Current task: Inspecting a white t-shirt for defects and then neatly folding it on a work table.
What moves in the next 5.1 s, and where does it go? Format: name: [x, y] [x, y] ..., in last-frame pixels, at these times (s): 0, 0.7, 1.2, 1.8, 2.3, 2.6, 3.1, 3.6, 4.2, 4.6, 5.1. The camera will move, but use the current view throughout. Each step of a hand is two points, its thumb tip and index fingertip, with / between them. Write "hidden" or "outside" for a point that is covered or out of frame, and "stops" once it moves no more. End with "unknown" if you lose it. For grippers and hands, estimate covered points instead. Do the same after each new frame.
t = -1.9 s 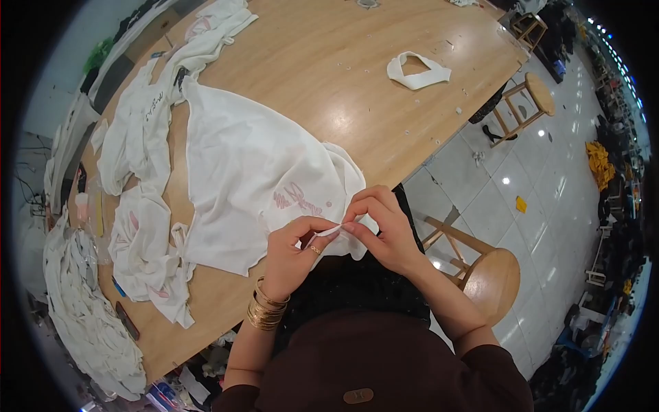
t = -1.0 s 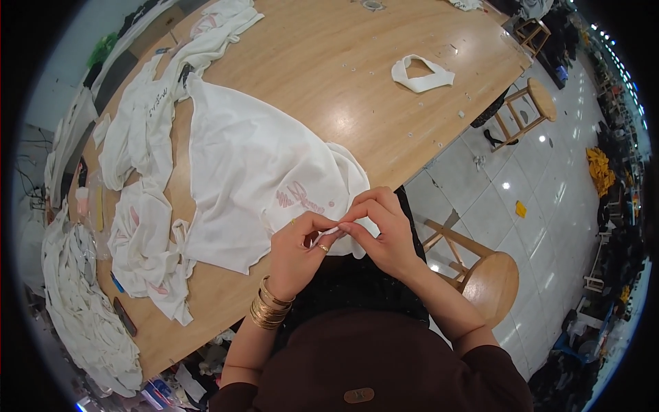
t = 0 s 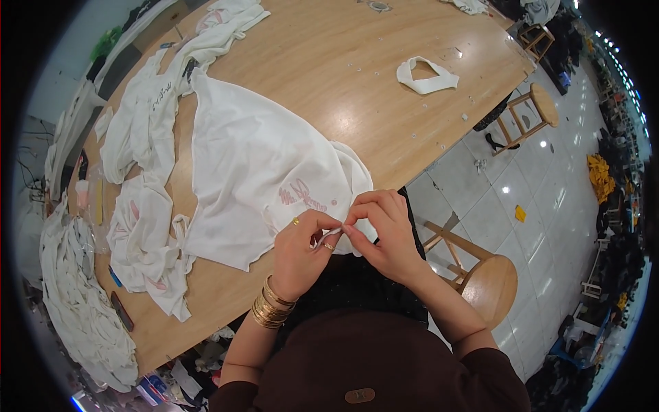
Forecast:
left hand: [336, 233]/[333, 225] [343, 230]/[332, 199] [338, 236]/[341, 195] [343, 236]/[340, 188] [343, 239]/[344, 196] [341, 236]/[336, 193] [330, 226]/[337, 226] [334, 227]/[338, 224] [334, 226]/[339, 226] [329, 223]/[334, 223] [333, 227]/[341, 230]
right hand: [348, 229]/[353, 218] [367, 210]/[373, 201] [354, 233]/[352, 227] [390, 202]/[393, 194] [352, 232]/[349, 223] [361, 226]/[359, 219] [362, 217]/[365, 209] [351, 227]/[355, 220] [351, 229]/[355, 219] [359, 220]/[364, 209] [357, 219]/[358, 212]

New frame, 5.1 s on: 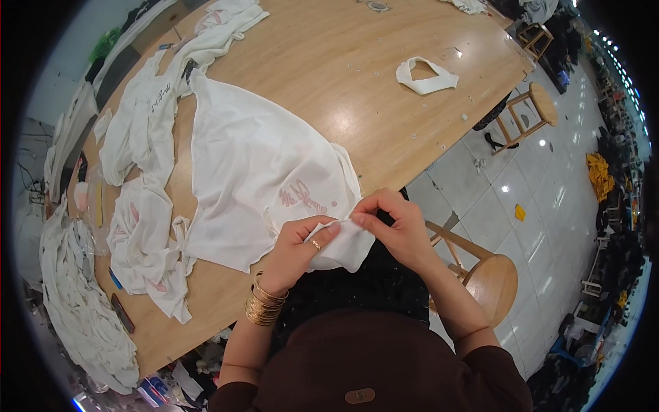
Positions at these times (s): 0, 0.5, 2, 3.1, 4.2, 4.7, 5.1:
left hand: [334, 228]/[341, 231] [321, 215]/[334, 221] [326, 230]/[325, 229] [318, 241]/[315, 244] [308, 246]/[299, 249] [307, 249]/[299, 253] [302, 248]/[294, 251]
right hand: [358, 220]/[359, 213] [358, 220]/[362, 214] [357, 226]/[363, 226] [370, 203]/[373, 196] [342, 220]/[340, 207] [342, 215]/[342, 203] [393, 171]/[395, 172]

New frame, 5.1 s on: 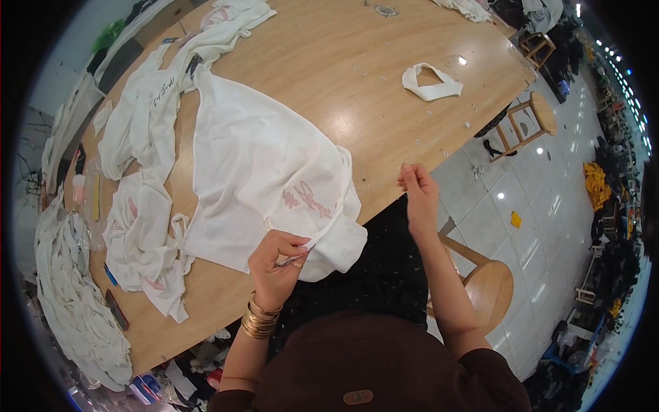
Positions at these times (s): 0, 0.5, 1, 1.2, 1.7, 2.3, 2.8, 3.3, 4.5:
left hand: [305, 250]/[297, 253] [297, 248]/[289, 250] [288, 246]/[280, 245] [294, 238]/[290, 226] [312, 231]/[320, 225] [314, 244]/[318, 227] [313, 249]/[318, 231] stops
right hand: [396, 176]/[398, 177] [356, 197]/[352, 186] [407, 165]/[415, 152] [337, 209]/[331, 190] [336, 216]/[338, 217] [341, 234]/[340, 225] [333, 242]/[336, 233] [336, 244]/[337, 233] [341, 226]/[343, 218]

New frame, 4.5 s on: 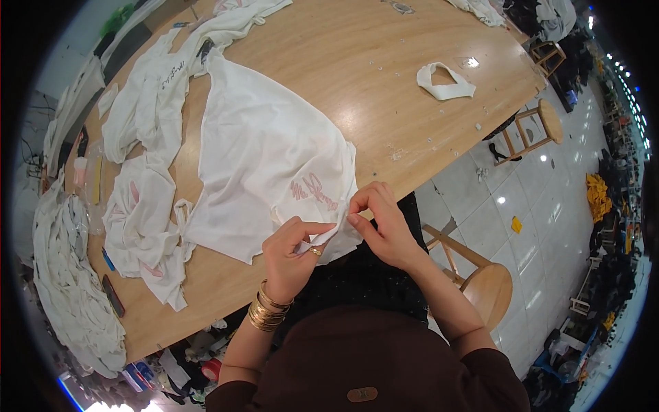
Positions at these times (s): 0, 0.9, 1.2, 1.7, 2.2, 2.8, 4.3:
left hand: [321, 243]/[328, 224] [312, 219]/[311, 219] [315, 221]/[312, 222] [304, 208]/[307, 209] [306, 212]/[310, 215] [315, 225]/[313, 222] [313, 217]/[315, 217]
right hand: [352, 219]/[355, 211] [354, 206]/[355, 200] [347, 207]/[349, 201] [347, 214]/[347, 208] [342, 209]/[341, 201] [343, 216]/[346, 208] [352, 206]/[355, 198]

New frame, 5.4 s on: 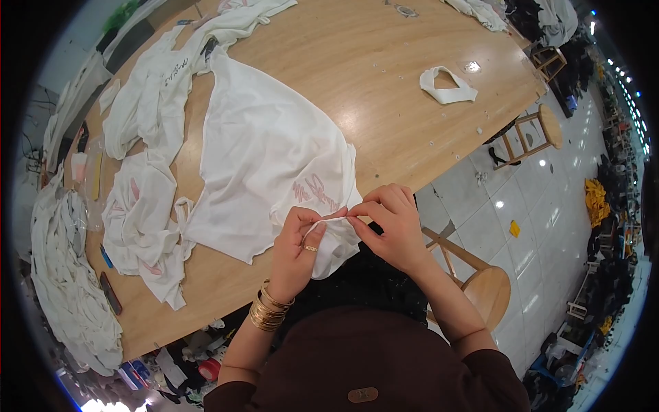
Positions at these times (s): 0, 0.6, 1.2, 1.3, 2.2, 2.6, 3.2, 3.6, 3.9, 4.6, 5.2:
white t-shirt with pink print: [278, 168] [279, 168] [278, 168] [277, 168] [280, 175] [280, 173] [275, 173] [270, 172] [269, 173] [270, 175] [250, 174]
left hand: [319, 224]/[318, 220] [320, 224]/[319, 223] [315, 219]/[317, 217] [314, 217]/[316, 217] [312, 228]/[315, 230] [328, 237]/[328, 234] [304, 236]/[313, 231] [315, 233]/[321, 230] [321, 236]/[328, 226] [321, 243]/[320, 232] [341, 234]/[329, 228]
right hand: [356, 221]/[358, 214] [353, 225]/[354, 221] [359, 222]/[365, 220] [361, 223]/[367, 221] [372, 194]/[369, 195] [355, 194]/[355, 207] [408, 158]/[402, 176] [361, 198]/[360, 192] [341, 222]/[335, 211] [348, 239]/[345, 231] [348, 207]/[349, 201]

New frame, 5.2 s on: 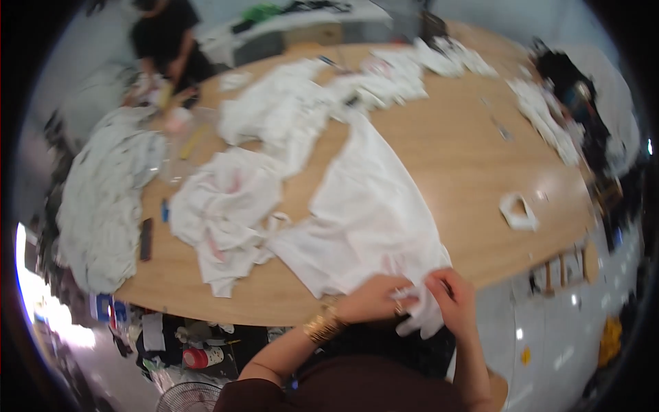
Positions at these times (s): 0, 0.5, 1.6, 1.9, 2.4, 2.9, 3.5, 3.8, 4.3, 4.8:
white t-shirt with pink print: [366, 229] [368, 224] [358, 216] [358, 215] [358, 214] [360, 214] [362, 213] stops
left hand: [415, 301]/[404, 294] [357, 259]/[367, 264] [357, 261]/[367, 263] [356, 261]/[365, 262] [355, 261]/[364, 262] [354, 261]/[364, 261] [352, 262]/[362, 261] stops
right hand: [430, 282]/[431, 279] [383, 290]/[388, 271] [381, 280]/[385, 256] [380, 279]/[384, 256] [380, 278]/[384, 257] [379, 279]/[384, 257] stops

